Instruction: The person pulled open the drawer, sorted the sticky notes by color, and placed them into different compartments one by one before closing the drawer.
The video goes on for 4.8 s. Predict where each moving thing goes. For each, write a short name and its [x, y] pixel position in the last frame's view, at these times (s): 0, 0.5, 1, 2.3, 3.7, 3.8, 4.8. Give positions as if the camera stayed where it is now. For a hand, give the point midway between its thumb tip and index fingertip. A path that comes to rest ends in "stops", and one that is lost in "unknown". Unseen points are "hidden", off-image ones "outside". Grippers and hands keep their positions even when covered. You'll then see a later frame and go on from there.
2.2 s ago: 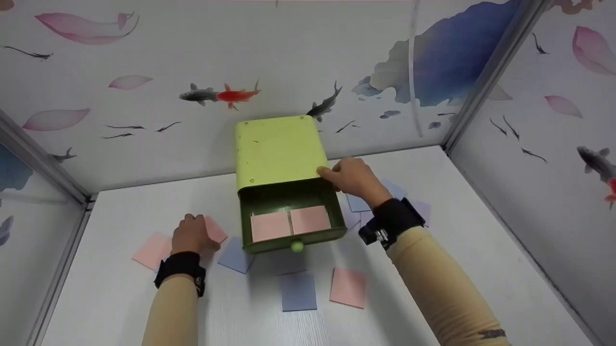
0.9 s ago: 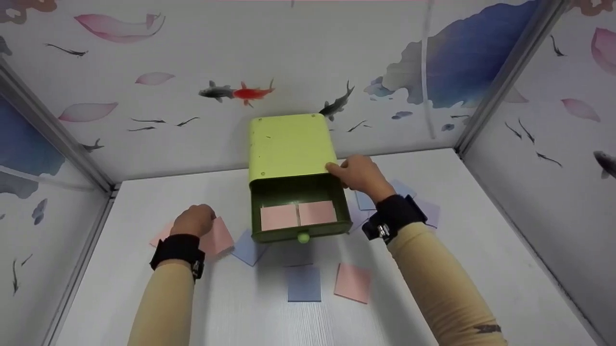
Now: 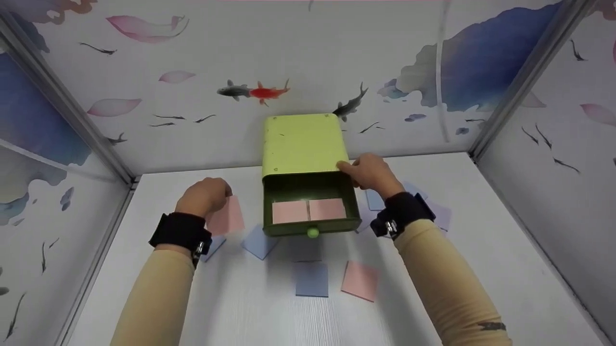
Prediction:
pink sticky note pad: [224, 215] [238, 204] [253, 194] [290, 209] stops
left hand: [233, 199] [249, 186] [260, 178] [298, 199] [288, 200] [283, 199] [227, 212]

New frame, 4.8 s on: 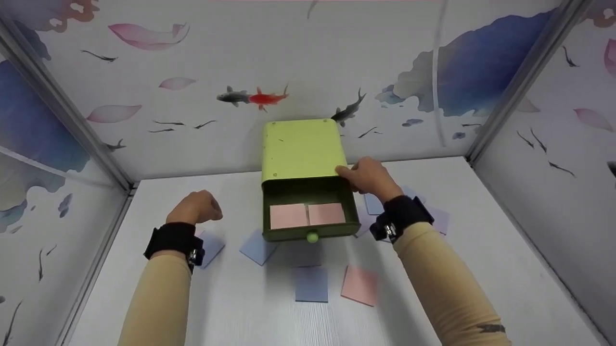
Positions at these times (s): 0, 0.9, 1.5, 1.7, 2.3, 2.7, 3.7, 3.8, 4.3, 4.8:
pink sticky note pad: [186, 234] [186, 234] [189, 226] [194, 226] [200, 226] [205, 225] [212, 224] [214, 225] [219, 218] [222, 215]
left hand: [227, 217] [196, 235] [200, 232] [204, 229] [208, 226] [211, 225] [209, 218] [211, 217] [218, 208] [223, 200]

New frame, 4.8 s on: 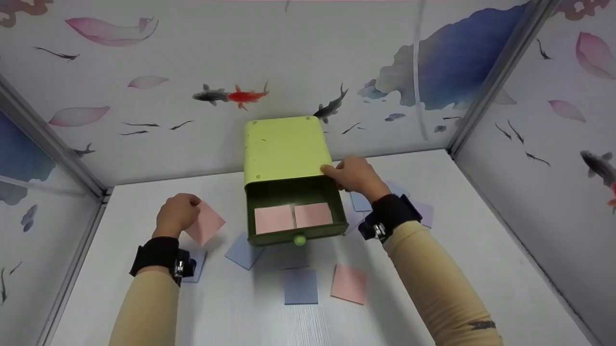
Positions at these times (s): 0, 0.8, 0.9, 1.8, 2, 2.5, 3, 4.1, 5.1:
pink sticky note pad: [203, 222] [207, 215] [209, 214] [247, 202] [261, 201] [295, 205] [313, 209] stops
left hand: [205, 204] [217, 194] [218, 193] [258, 179] [272, 179] [306, 185] [323, 197] [321, 204] [255, 181]

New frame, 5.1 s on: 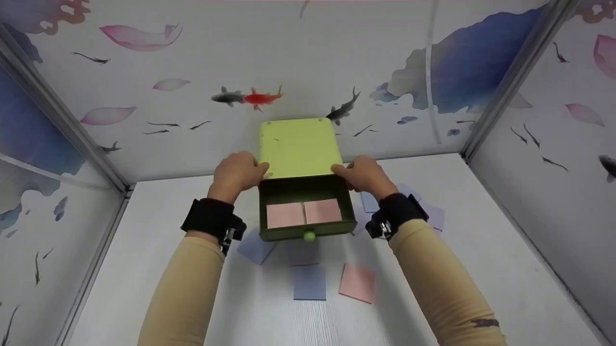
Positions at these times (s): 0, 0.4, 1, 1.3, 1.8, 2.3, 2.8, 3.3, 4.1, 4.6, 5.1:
pink sticky note pad: [357, 283] [357, 283] [357, 283] [357, 283] [357, 283] [357, 283] [358, 283] [357, 284] [364, 269] [373, 257] [383, 232]
right hand: [344, 179] [344, 179] [349, 178] [365, 205] [363, 255] [358, 273] [353, 270] [355, 272] [364, 257] [372, 242] [383, 218]

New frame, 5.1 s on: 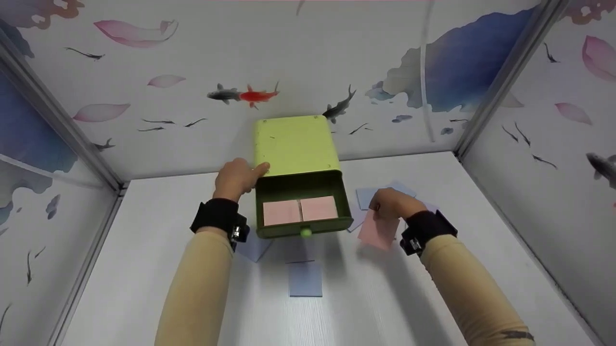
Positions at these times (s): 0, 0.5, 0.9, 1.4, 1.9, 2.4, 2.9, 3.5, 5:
pink sticky note pad: [379, 229] [381, 204] [373, 190] [341, 189] [321, 198] [316, 205] stops
right hand: [379, 215] [379, 189] [370, 176] [343, 175] [327, 185] [317, 199] [318, 201] [322, 199] [363, 223]

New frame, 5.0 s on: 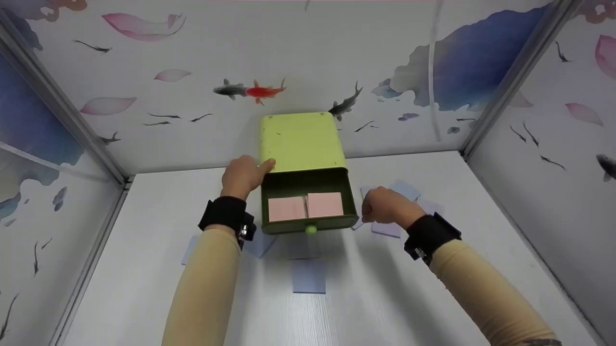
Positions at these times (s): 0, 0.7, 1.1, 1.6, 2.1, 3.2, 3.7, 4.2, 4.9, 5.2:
green drawer with round knob: [307, 206] [307, 206] [307, 206] [308, 206] [307, 206] [307, 191] [305, 183] [304, 181] stops
right hand: [368, 221] [347, 257] [326, 254] [316, 246] [314, 242] [313, 222] [311, 209] [310, 203] [313, 194] [312, 192]

